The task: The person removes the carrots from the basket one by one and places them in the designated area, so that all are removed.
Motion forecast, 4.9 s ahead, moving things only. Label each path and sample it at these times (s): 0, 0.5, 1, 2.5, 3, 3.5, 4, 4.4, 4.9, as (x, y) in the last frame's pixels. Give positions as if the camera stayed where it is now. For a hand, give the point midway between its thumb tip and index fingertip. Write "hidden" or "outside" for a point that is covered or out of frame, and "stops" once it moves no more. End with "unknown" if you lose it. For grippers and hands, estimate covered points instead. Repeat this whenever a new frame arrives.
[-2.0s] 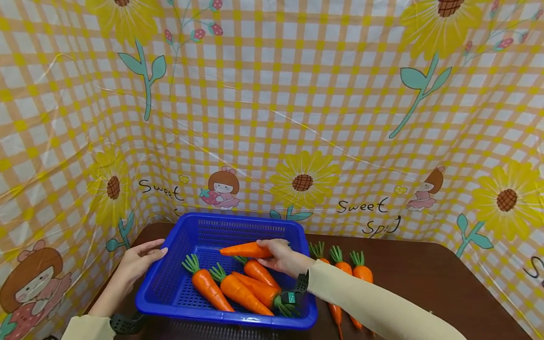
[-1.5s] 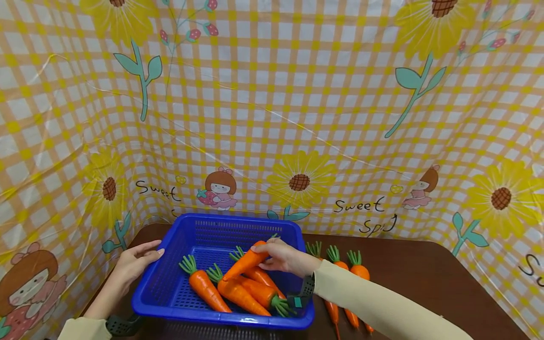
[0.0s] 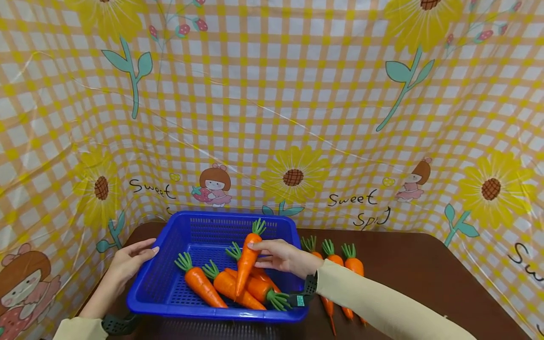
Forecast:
orange toy carrot with green top: (247, 263) (252, 257) (261, 255) (305, 248) (322, 251) (335, 266) (354, 271) (365, 273) (373, 278)
right hand: (266, 244) (268, 239) (278, 232) (321, 222) (336, 223) (346, 236) (363, 242) (374, 245) (384, 251)

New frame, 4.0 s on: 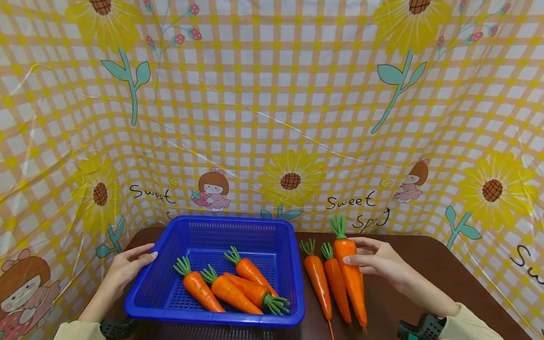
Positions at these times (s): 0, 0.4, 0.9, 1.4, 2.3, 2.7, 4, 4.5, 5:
orange toy carrot with green top: (351, 274) (363, 276) (372, 281) (379, 286) (379, 290) (377, 291) stops
right hand: (360, 245) (372, 248) (382, 254) (392, 261) (391, 268) (390, 269) (388, 271) unknown

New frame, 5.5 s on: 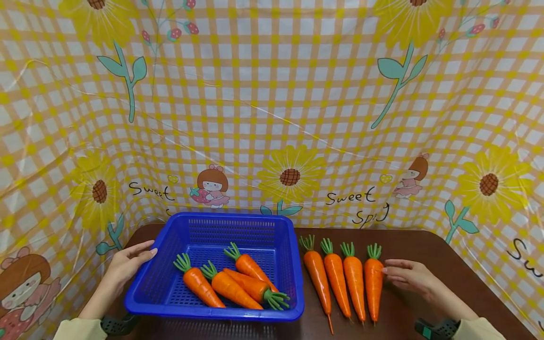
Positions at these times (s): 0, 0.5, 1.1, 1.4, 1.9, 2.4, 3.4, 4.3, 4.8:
right hand: (396, 264) (396, 258) (387, 255) (376, 254) (362, 250) (352, 250) (324, 237) (295, 241) (283, 241)

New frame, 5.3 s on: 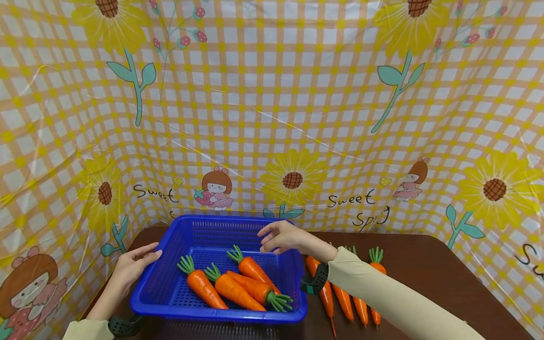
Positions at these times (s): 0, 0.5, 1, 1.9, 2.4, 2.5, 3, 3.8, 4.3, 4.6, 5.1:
orange toy carrot with green top: (255, 272) (255, 272) (255, 272) (257, 272) (257, 271) (257, 271) (258, 272) (258, 270) (257, 267) (258, 266) (259, 258)
right hand: (275, 242) (266, 249) (264, 254) (267, 265) (269, 267) (269, 267) (269, 268) (268, 266) (267, 262) (266, 258) (265, 249)

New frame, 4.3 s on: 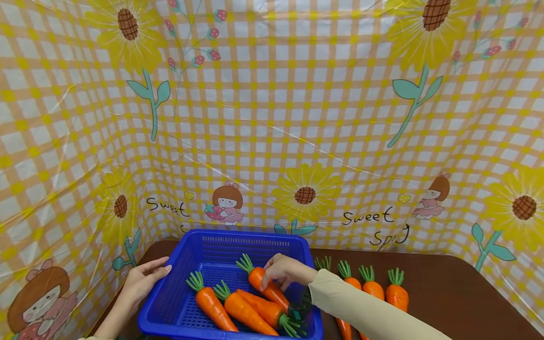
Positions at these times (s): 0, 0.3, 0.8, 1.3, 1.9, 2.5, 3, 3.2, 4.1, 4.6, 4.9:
orange toy carrot with green top: (266, 285) (266, 283) (268, 276) (268, 272) (277, 269) (286, 270) (296, 270) (301, 271) (323, 279) (334, 280) (338, 281)
right hand: (276, 281) (275, 276) (275, 266) (276, 260) (283, 254) (293, 253) (303, 252) (307, 251) (328, 256) (339, 255) (346, 257)

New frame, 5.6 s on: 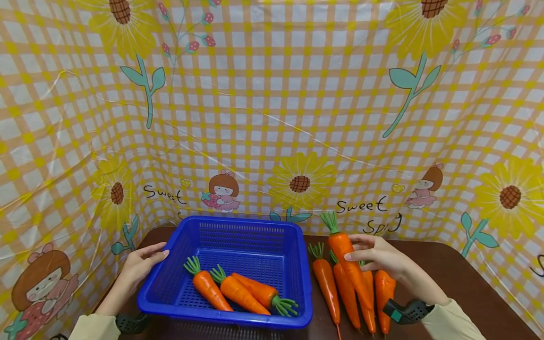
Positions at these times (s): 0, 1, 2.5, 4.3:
orange toy carrot with green top: (350, 266) (381, 269) (404, 286) hidden
right hand: (361, 243) (395, 247) (420, 267) unknown

